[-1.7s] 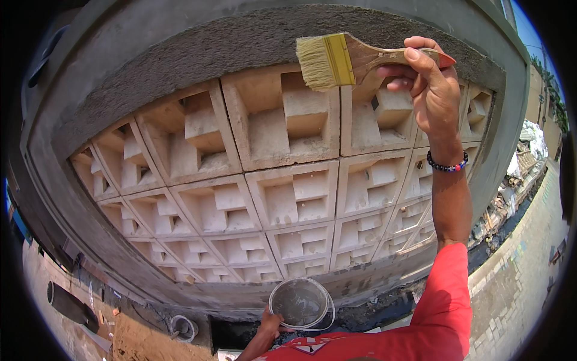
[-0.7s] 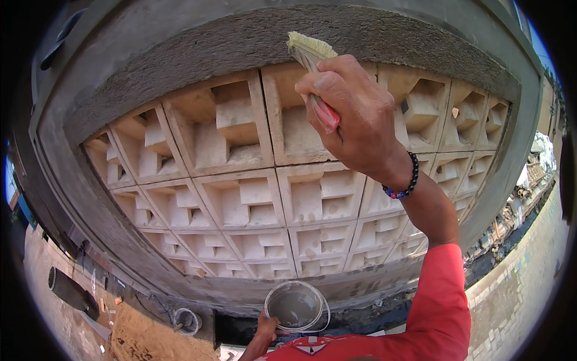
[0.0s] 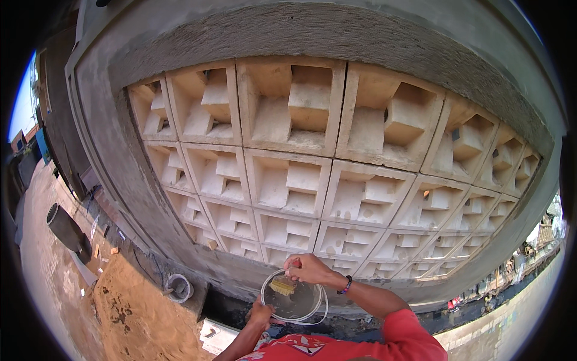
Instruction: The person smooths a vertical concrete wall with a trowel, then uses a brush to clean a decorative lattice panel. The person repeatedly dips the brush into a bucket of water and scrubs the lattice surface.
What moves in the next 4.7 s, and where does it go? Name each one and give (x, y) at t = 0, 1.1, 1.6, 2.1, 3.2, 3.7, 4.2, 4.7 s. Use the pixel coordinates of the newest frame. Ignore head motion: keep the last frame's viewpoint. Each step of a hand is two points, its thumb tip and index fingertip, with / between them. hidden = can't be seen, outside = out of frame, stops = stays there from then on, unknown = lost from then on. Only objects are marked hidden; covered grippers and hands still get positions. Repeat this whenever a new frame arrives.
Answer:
wide paintbrush with yellow bristles: (286, 281) (379, 198) (281, 290) (271, 10) (341, 19) (234, 203) (203, 259) (169, 20)
white bucket with blue label: (292, 296) (276, 301) (287, 298) (264, 300) (239, 301) (236, 292) (226, 286) (214, 302)
left hand: (273, 309)/(270, 293) (256, 313)/(255, 297) (266, 310)/(265, 294) (247, 312)/(242, 294) (222, 311)/(219, 294) (219, 302)/(215, 286) (212, 301)/(203, 283) (204, 316)/(194, 300)
right hand: (288, 273)/(286, 269) (409, 206)/(412, 193) (279, 291)/(278, 286) outside outside (254, 200)/(259, 191) (205, 246)/(206, 244) outside

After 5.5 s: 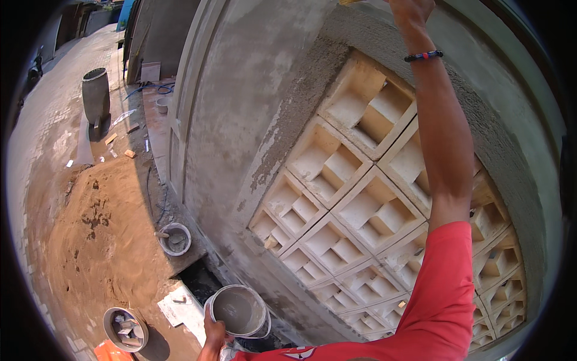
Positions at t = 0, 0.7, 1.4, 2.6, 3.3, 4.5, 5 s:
wide paintbrush with yellow bristles: (353, 2) outside (337, 126) (324, 49) (311, 76) (365, 121) (480, 238)
white bucket with blue label: (237, 311) (220, 313) (230, 310) (226, 303) (220, 306) (248, 298) (268, 310)
left hand: (219, 322)/(212, 303) (207, 327)/(193, 311) (213, 320)/(200, 299) (211, 317)/(196, 296) (205, 320)/(189, 301) (231, 311)/(222, 286) (248, 315)/(241, 294)
right hand: outside outside (368, 117)/(367, 111) (326, 18)/(328, 19) (311, 49)/(315, 49) (399, 121)/(400, 115) unknown

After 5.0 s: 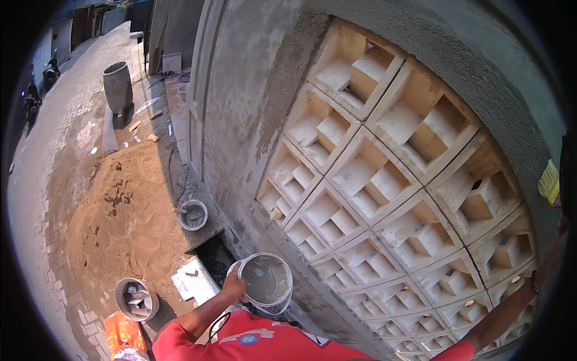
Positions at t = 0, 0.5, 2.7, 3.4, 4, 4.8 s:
wide paintbrush with yellow bristles: (484, 208) (520, 292) (522, 296) (381, 333) hidden hidden
white bucket with blue label: (265, 280) (310, 301) (334, 326) (339, 335) (325, 328) (338, 327)
left hand: (244, 283)/(240, 261) (289, 301)/(289, 278) (315, 328)/(314, 306) (320, 336)/(323, 316) (306, 331)/(310, 316) (325, 329)/(330, 314)

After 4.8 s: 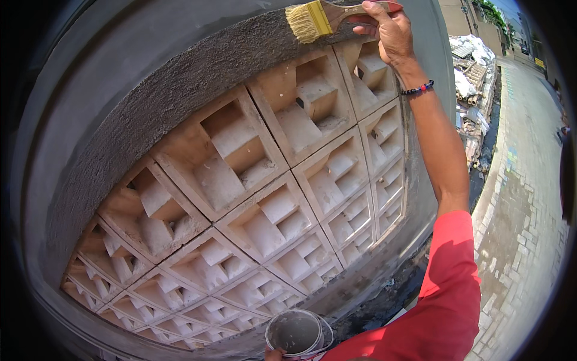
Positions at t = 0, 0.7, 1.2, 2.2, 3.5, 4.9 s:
wide paintbrush with yellow bristles: (332, 16) (435, 98) (407, 188) (307, 334) outside outside
white bucket with blue label: (295, 333) (300, 335) (307, 333) outside outside outside
left hand: (285, 351)/(277, 339) (288, 347)/(281, 336) (299, 347)/(287, 336) outside outside outside
right hand: (371, 4)/(371, 1) (449, 101)/(448, 104) unknown

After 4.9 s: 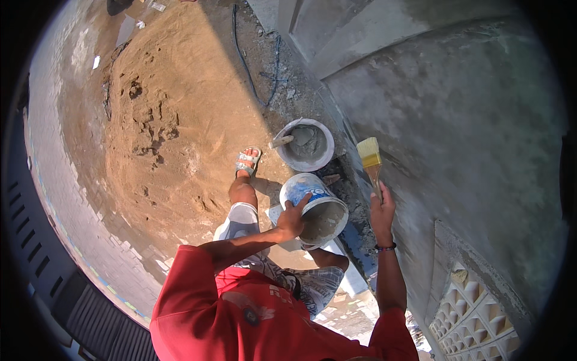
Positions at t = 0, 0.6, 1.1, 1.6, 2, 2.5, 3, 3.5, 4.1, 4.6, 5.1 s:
wide paintbrush with yellow bristles: (372, 169) (344, 109) (342, 106) (378, 198) (342, 110) (362, 159) (391, 226) (323, 96) (359, 180) (280, 36) (295, 44)
white bucket with blue label: (313, 209) (293, 204) (292, 200) (291, 200) (291, 203) (292, 200) (293, 205) (290, 205) (292, 197) (280, 188) (279, 183)
left hand: (301, 221)/(308, 194) (283, 224)/(290, 198) (282, 220)/(289, 194) (283, 220)/(290, 195) (279, 221)/(288, 196) (280, 220)/(288, 194) (281, 222)/(289, 198) (275, 220)/(284, 197) (282, 212)/(287, 190) (270, 207)/(275, 181) (272, 206)/(275, 177)
right hand: (375, 195)/(380, 180) (357, 134)/(352, 120) (357, 129)/(350, 117) (382, 207)/(381, 198) (348, 126)/(349, 114) (361, 179)/(367, 166) (386, 227)/(391, 224) (325, 112)/(331, 103) (355, 197)/(361, 191) (282, 56)/(284, 43) (307, 49)/(301, 43)

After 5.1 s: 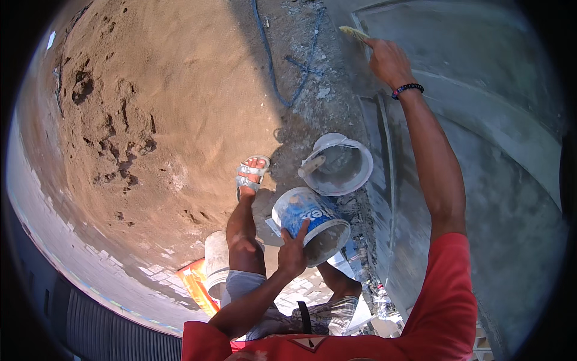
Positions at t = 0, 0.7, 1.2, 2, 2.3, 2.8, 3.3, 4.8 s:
wide paintbrush with yellow bristles: (361, 37) (372, 48) (358, 70) (543, 207) (394, 94) (497, 117) (437, 85) (518, 43)
left hand: (300, 251)/(306, 219) (305, 252)/(311, 219) (306, 252)/(310, 218) (311, 249)/(314, 217) (306, 251)/(310, 219) (306, 248)/(307, 215) (301, 247)/(301, 216) (299, 242)/(296, 211)
right hand: (379, 51)/(369, 38) (382, 51)/(382, 49) (373, 68)/(367, 63) (509, 228)/(529, 220) (393, 128)/(403, 107) (465, 142)/(486, 133) (394, 85)/(407, 85) (507, 55)/(488, 35)

